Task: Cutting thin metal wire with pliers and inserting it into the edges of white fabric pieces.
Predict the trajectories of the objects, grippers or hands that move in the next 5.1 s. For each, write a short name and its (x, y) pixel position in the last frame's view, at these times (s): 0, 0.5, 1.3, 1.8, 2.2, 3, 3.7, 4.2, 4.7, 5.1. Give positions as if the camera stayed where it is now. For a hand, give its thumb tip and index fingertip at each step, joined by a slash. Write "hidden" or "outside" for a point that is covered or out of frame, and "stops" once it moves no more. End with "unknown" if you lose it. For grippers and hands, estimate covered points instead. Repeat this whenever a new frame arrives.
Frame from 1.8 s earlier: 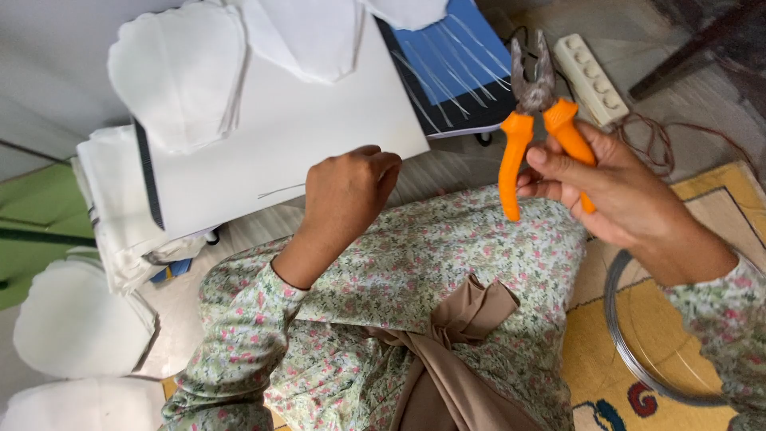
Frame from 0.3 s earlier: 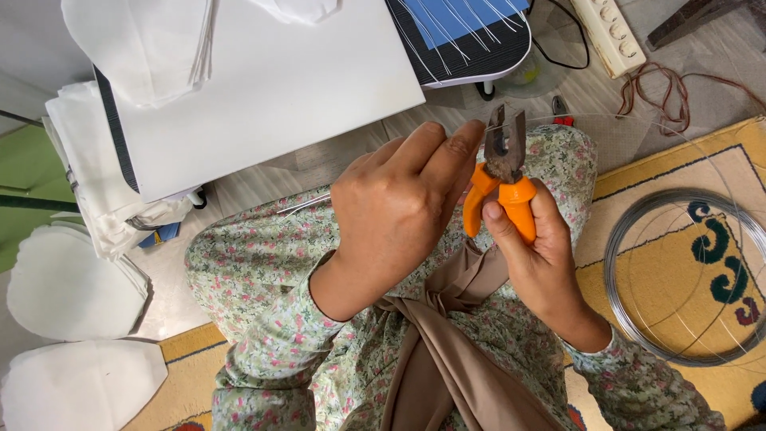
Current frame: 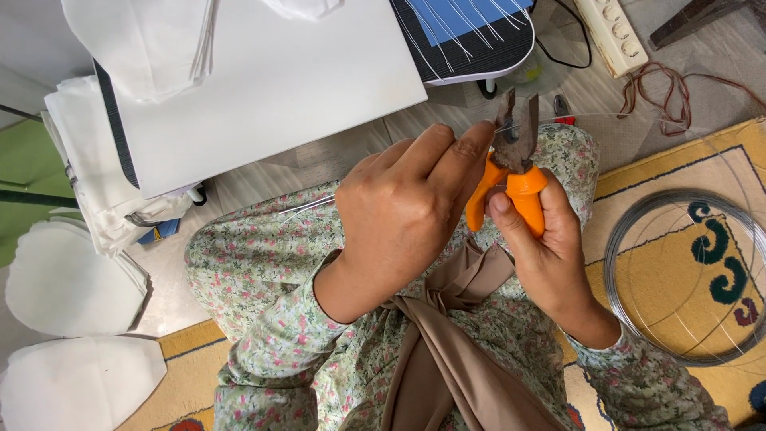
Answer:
orange-handled pliers: (511, 170) (504, 164) (508, 159) (505, 163) (474, 181) (485, 157) (430, 137) (397, 166) (403, 198) (401, 190)
bunch of thin metal wires: (479, 139) (472, 136) (467, 132) (462, 137) (432, 173) (447, 131) (388, 124) (362, 151) (380, 177) (382, 171)
left hand: (479, 146)/(483, 128) (471, 139)/(467, 125) (460, 144)/(464, 122) (454, 147)/(461, 127) (431, 180)/(422, 176) (453, 140)/(443, 124) (400, 120)/(394, 118) (364, 157)/(363, 152) (379, 187)/(378, 181) (377, 182)/(377, 180)
right hand: (502, 202)/(502, 189) (489, 195)/(496, 190) (485, 194)/(492, 167) (481, 188)/(499, 144) (467, 182)/(488, 173) (463, 187)/(471, 171) (411, 166)/(418, 170) (385, 190)/(382, 185) (389, 220)/(391, 225) (396, 204)/(412, 206)

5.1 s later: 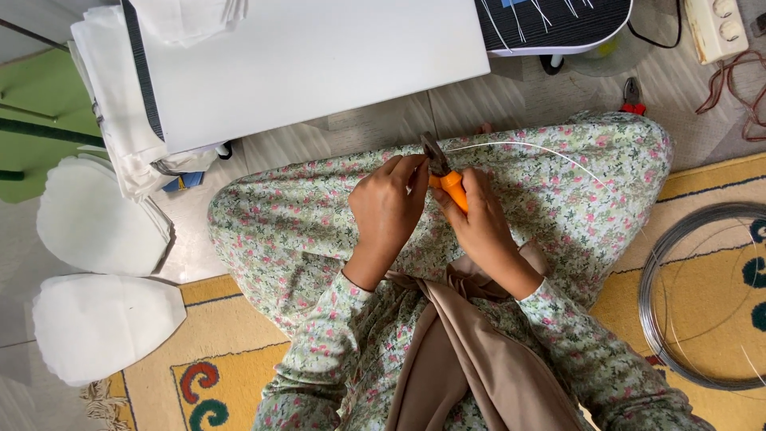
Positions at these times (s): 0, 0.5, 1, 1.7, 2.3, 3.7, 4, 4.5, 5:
orange-handled pliers: (445, 177) (458, 189) (485, 220) (405, 11) (413, 12) stops
bunch of thin metal wires: (429, 154) (428, 153) (419, 145) (406, 139) (439, 118) (510, 116) (495, 100) (491, 103) (496, 111)
short thin wire piece: hidden hidden hidden hidden hidden (457, 141) (463, 112) (432, 87) (413, 72)
left hand: (421, 166)/(422, 163) (424, 163)/(426, 161) (413, 152)/(415, 155) (393, 152)/(399, 149) (420, 123)/(428, 112) (434, 70)/(432, 66) (434, 48)/(428, 48) (397, 35)/(394, 40) (379, 33)/(373, 37)
right hand: (437, 192)/(454, 195) (457, 212)/(465, 207) (505, 255)/(488, 242) (422, 18)/(432, 5) (445, 156)/(450, 156) (487, 71)/(493, 77) (447, 99)/(459, 108) (443, 105)/(436, 105) (451, 121)/(449, 116)

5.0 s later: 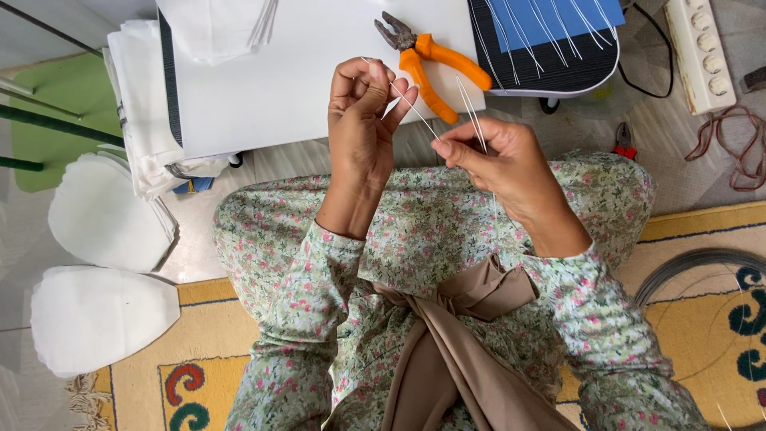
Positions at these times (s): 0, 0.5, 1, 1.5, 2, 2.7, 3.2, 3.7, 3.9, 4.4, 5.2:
orange-handled pliers: (415, 50) (427, 62) (375, 59) (375, 59) (364, 56) stops
bunch of thin metal wires: (482, 144) (572, 104) (492, 79) (493, 83) (491, 118) (438, 129) (427, 129) (447, 145) (442, 148) stops
short thin wire piece: (409, 104) (516, 31) (446, 21) (451, 27) (452, 26) (461, 49) stops
left hand: (382, 69)/(377, 71) (479, 76)/(476, 68) (409, 87)/(411, 77) (412, 86)/(411, 67) (398, 81)/(394, 77) (405, 58)/(421, 66) (376, 39)/(391, 23) (369, 39)/(391, 25) (383, 45)/(404, 20) (415, 71)/(409, 20) (370, 38)/(377, 36)
right hand: (441, 149)/(440, 145) (529, 86)/(534, 90) (462, 68)/(467, 66) (458, 65)/(472, 61) (472, 68)/(445, 74) (425, 107)/(396, 105) (431, 146)/(411, 121) (451, 160)/(423, 155) (445, 162)/(418, 167) (448, 161)/(421, 164) (452, 168)/(430, 173)

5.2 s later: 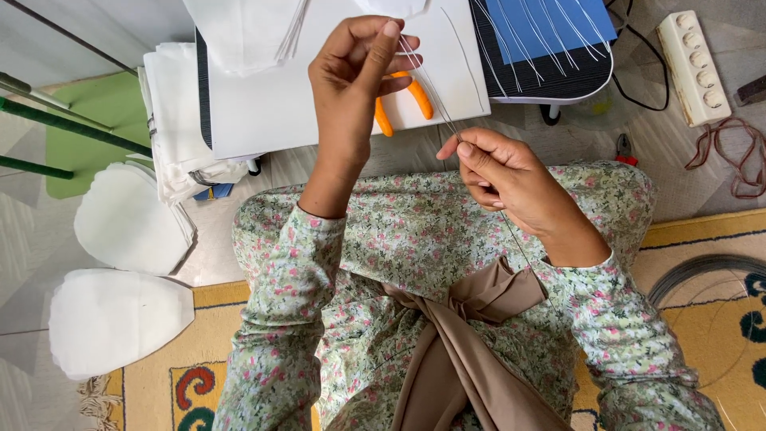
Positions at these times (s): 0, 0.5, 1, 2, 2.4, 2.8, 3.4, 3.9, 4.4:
orange-handled pliers: (385, 69) (385, 69) (385, 69) (385, 69) (379, 64) (465, 38) (540, 227) (540, 217) (557, 210)
bunch of thin metal wires: (455, 134) (470, 133) (440, 140) (319, 136) (335, 163) (366, 152) (471, 130) (502, 143) (521, 135)
left hand: (393, 31)/(398, 31) (387, 43)/(355, 20) (436, 128)/(436, 126) (307, 124)/(325, 132) (331, 163)/(340, 166) (358, 151)/(365, 157) (451, 130)/(485, 136) (482, 143)/(509, 143) (495, 137)/(524, 131)
right hand: (461, 152)/(442, 158) (475, 151)/(452, 158) (496, 181)/(466, 185) (435, 142)/(418, 148) (351, 109)/(398, 69) (471, 51)/(448, 47) (533, 263)/(534, 248) (525, 247)/(529, 225) (542, 245)/(552, 242)

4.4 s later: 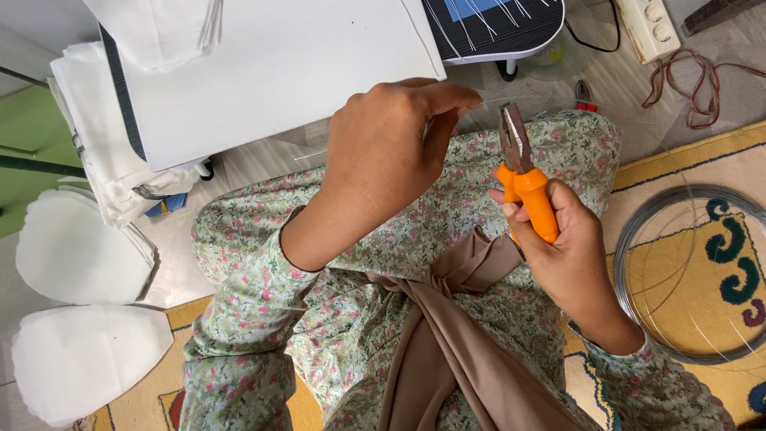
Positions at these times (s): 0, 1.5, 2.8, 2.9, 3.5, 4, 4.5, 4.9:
orange-handled pliers: (522, 177) (569, 148) (563, 145) (563, 144) (560, 141) (557, 142) (551, 142) (547, 136)
bunch of thin metal wires: (473, 105) (511, 106) (519, 107) (521, 106) (519, 103) (515, 103) (509, 102) (507, 100)
left hand: (445, 111)/(475, 100) (496, 118)/(512, 92) (479, 132)/(520, 98) (484, 126)/(520, 97) (480, 119)/(520, 93) (469, 110)/(515, 92) (470, 111)/(510, 93) (468, 110)/(506, 90)
right hand: (511, 216)/(521, 211) (549, 185)/(575, 198) (547, 183)/(570, 194) (545, 183)/(569, 194) (537, 179)/(554, 155) (530, 177)/(540, 158) (521, 177)/(538, 159) (518, 173)/(558, 152)

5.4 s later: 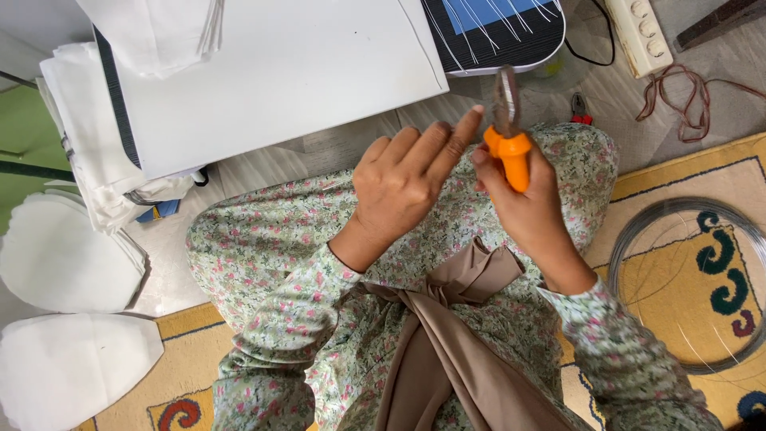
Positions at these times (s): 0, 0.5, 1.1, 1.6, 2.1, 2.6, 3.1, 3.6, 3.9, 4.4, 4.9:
orange-handled pliers: (507, 140) (456, 131) (469, 154) (462, 167) (454, 154) (464, 159) (415, 127) (390, 101) (358, 65) (368, 58) (368, 58)
bunch of thin metal wires: (479, 116) (431, 107) (434, 143) (434, 153) (434, 138) (439, 132) (401, 84) (404, 71) (401, 64) (405, 80) (463, 166)
left hand: (441, 131)/(475, 106) (409, 125)/(425, 103) (435, 145)/(433, 142) (431, 151)/(434, 156) (427, 146)/(430, 148) (428, 142)/(431, 146) (384, 103)/(397, 110) (396, 94)/(410, 95) (379, 84)/(394, 79) (387, 93)/(398, 93) (442, 178)/(447, 177)
right hand: (477, 157)/(483, 148) (434, 143)/(446, 149) (444, 157)/(451, 159) (436, 177)/(443, 180) (438, 168)/(446, 169) (452, 176)/(466, 164) (413, 146)/(410, 139) (395, 117)/(412, 94) (379, 86)/(378, 55) (407, 183)/(399, 135) (484, 165)/(476, 142)

